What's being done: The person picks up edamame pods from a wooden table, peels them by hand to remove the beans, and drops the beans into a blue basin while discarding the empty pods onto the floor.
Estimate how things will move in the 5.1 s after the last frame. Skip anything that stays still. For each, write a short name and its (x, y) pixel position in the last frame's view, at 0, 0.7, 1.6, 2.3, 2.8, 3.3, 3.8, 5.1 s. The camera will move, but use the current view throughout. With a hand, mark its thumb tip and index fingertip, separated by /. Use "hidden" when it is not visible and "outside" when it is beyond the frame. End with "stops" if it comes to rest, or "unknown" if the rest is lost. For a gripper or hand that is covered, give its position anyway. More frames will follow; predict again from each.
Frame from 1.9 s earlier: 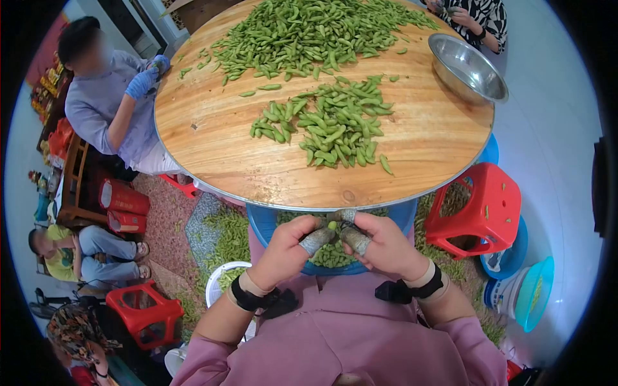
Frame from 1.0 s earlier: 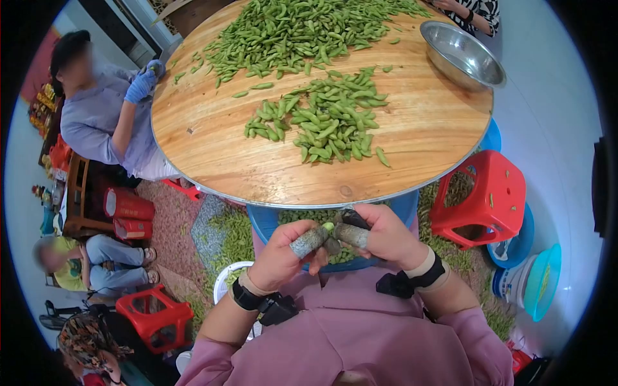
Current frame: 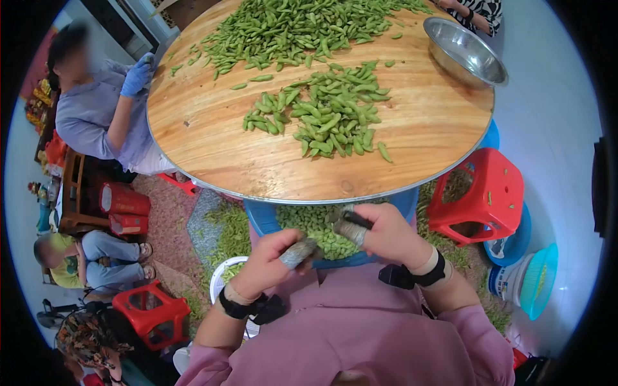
green edamame pod: (385, 152) (360, 169) (333, 210) (333, 219) (333, 218) (322, 231) hidden hidden
small black snipping tool: (356, 219) (386, 173) (355, 220) (360, 220) (363, 219) (351, 223) (343, 224) hidden
left hand: (309, 244)/(315, 254) (283, 249)/(284, 241) (332, 227)/(339, 216) (332, 230)/(333, 231) (323, 231)/(330, 231) (308, 247)/(316, 245) (291, 220)/(291, 208) (334, 223)/(341, 217)
right hand: (341, 227)/(344, 231) (371, 178)/(377, 165) (356, 238)/(341, 218) (349, 230)/(333, 224) (349, 226)/(347, 209) (349, 231)/(354, 217) (333, 231)/(342, 222) (360, 221)/(349, 207)

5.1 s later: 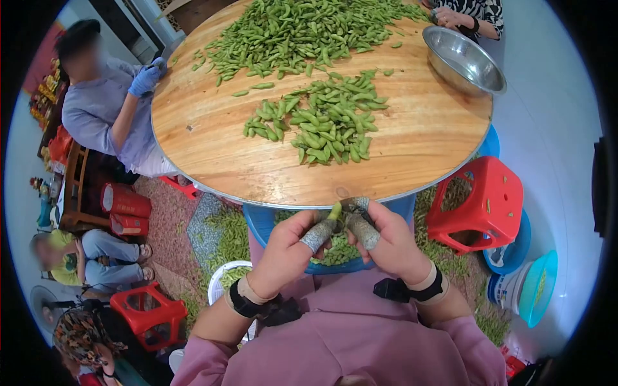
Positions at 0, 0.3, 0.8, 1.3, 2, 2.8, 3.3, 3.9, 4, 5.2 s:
green edamame pod: (335, 211) (334, 213) (336, 221) (331, 230) (339, 236) (326, 258) (329, 254) hidden hidden hidden
green edamame pod: hidden hidden hidden hidden hidden hidden hidden hidden (336, 158) (336, 216)
small black snipping tool: hidden hidden hidden hidden (354, 233) (348, 245) (352, 244) (346, 189) (335, 174) hidden
left hand: (329, 228)/(336, 223) (328, 233)/(334, 222) (326, 234)/(325, 227) (330, 240)/(320, 232) (325, 253)/(339, 244) (331, 271)/(328, 273) (324, 267)/(332, 272) (249, 277)/(242, 270) (255, 274)/(244, 266) (335, 233)/(338, 221)
right hand: (354, 226)/(344, 213) (351, 236)/(338, 205) (350, 233)/(331, 221) (345, 239)/(328, 231) (346, 244)/(355, 230) (330, 261)/(344, 254) (339, 262)/(343, 245) (342, 195)/(341, 180) (339, 182)/(336, 164) (360, 241)/(343, 225)

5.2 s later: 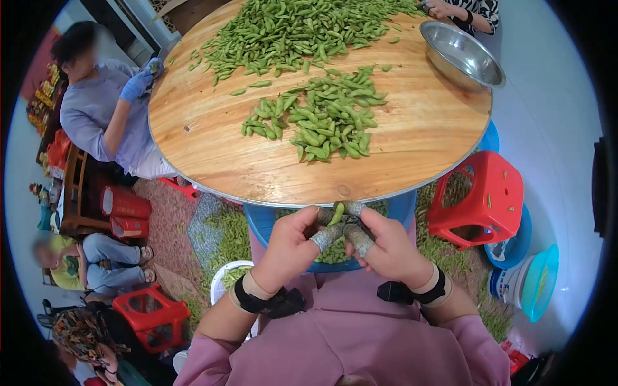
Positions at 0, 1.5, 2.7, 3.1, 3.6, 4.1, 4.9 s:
green edamame pod: (337, 214) (333, 242) (341, 252) hidden hidden hidden hidden
green edamame pod: hidden hidden hidden hidden hidden (334, 186) (335, 215)
small black snipping tool: hidden (351, 241) (356, 224) (418, 224) (397, 236) (375, 205) (364, 228)
left hand: (336, 232)/(338, 219) (325, 255)/(328, 252) (332, 252)/(336, 255) (312, 257)/(322, 235) (311, 162)/(316, 146) (319, 179)/(325, 167) (330, 229)/(335, 220)
right hand: (362, 239)/(344, 223) (346, 250)/(349, 237) (341, 234)/(345, 241) (417, 232)/(416, 217) (396, 241)/(398, 231) (353, 215)/(353, 198) (358, 244)/(342, 221)

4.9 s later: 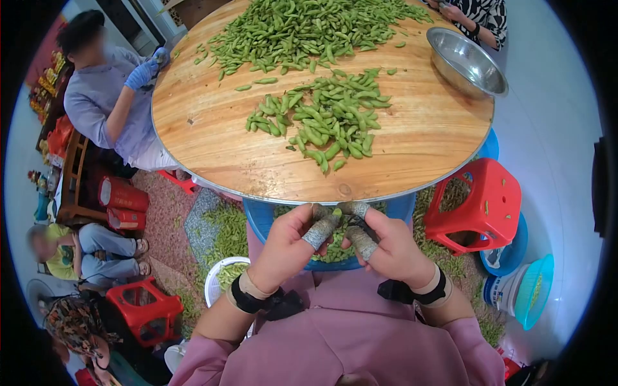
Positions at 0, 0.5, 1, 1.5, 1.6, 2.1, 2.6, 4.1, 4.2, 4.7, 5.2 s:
green edamame pod: (337, 213) (341, 221) (338, 235) (335, 216) (336, 216) (335, 227) (338, 227) (333, 245) (332, 243) (332, 245) hidden
small black snipping tool: (365, 227) (365, 226) (372, 259) (365, 250) (366, 250) (358, 229) (361, 222) (355, 232) (354, 229) stops
left hand: (331, 227)/(336, 218) (333, 232)/(329, 230) (323, 235)/(341, 241) (318, 231)/(321, 222) (327, 225)/(329, 216) (322, 221)/(331, 222) (332, 236)/(338, 237) (325, 247)/(324, 252) (325, 244)/(325, 251) (325, 243)/(325, 249) (333, 235)/(331, 237)
right hand: (358, 243)/(343, 219) (359, 235)/(341, 223) (353, 239)/(333, 231) (347, 227)/(335, 224) (348, 226)/(337, 224) (349, 241)/(337, 221) (350, 238)/(348, 227) (339, 247)/(339, 239) (337, 245)/(335, 239) (337, 240)/(334, 237) (342, 228)/(338, 232)

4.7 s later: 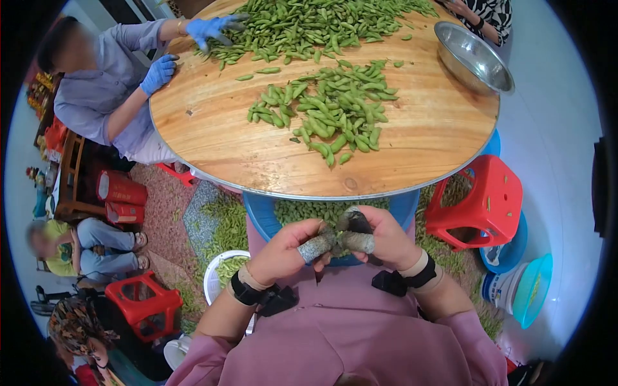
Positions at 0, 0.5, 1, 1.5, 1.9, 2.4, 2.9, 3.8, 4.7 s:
green edamame pod: (345, 157) (345, 157) (345, 157) (345, 157) (345, 157) (354, 177) (349, 232) (341, 216) (341, 225)
small black snipping tool: (359, 224) (363, 221) (373, 227) (390, 230) (380, 172) (371, 182) (372, 227) (368, 223) (370, 217)
left hand: (332, 241)/(331, 246) (340, 232)/(338, 233) (289, 243)/(283, 240) (335, 223)/(339, 213) (272, 236)/(275, 222) (275, 241)/(277, 225) (332, 244)/(335, 234) (335, 225)/(335, 221) (338, 232)/(342, 237)
right hand: (344, 237)/(341, 233) (349, 225)/(344, 229) (363, 235)/(370, 230) (392, 236)/(393, 229) (371, 181)/(375, 173) (357, 194)/(358, 181) (371, 240)/(369, 230) (359, 234)/(344, 222) (352, 230)/(349, 226)

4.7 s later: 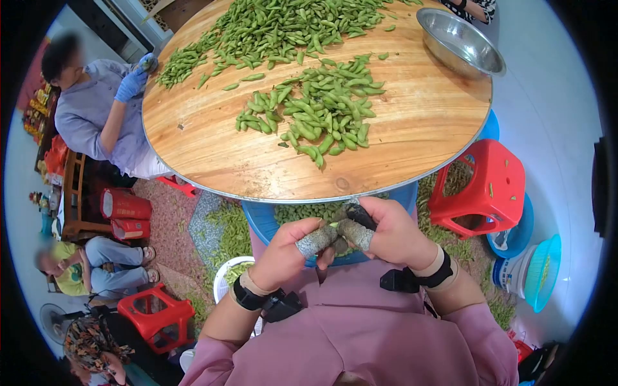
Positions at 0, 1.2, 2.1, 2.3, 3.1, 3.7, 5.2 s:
green edamame pod: (363, 133) (363, 133) (359, 198) (340, 214) hidden hidden hidden
green edamame pod: hidden hidden hidden hidden (376, 139) (324, 197) (334, 211)
small black snipping tool: (361, 216) (445, 211) (394, 185) (380, 185) (408, 142) (357, 213) hidden
left hand: (330, 234)/(336, 239) (319, 234)/(325, 224) (340, 220)/(344, 204) (334, 226)/(338, 219) (301, 238)/(303, 228) (316, 204)/(324, 200) (325, 231)/(322, 224)
right hand: (344, 231)/(341, 227) (440, 220)/(443, 208) (378, 190)/(379, 191) (363, 200)/(366, 188) (392, 147)/(388, 139) (345, 226)/(338, 211) (352, 231)/(335, 216)

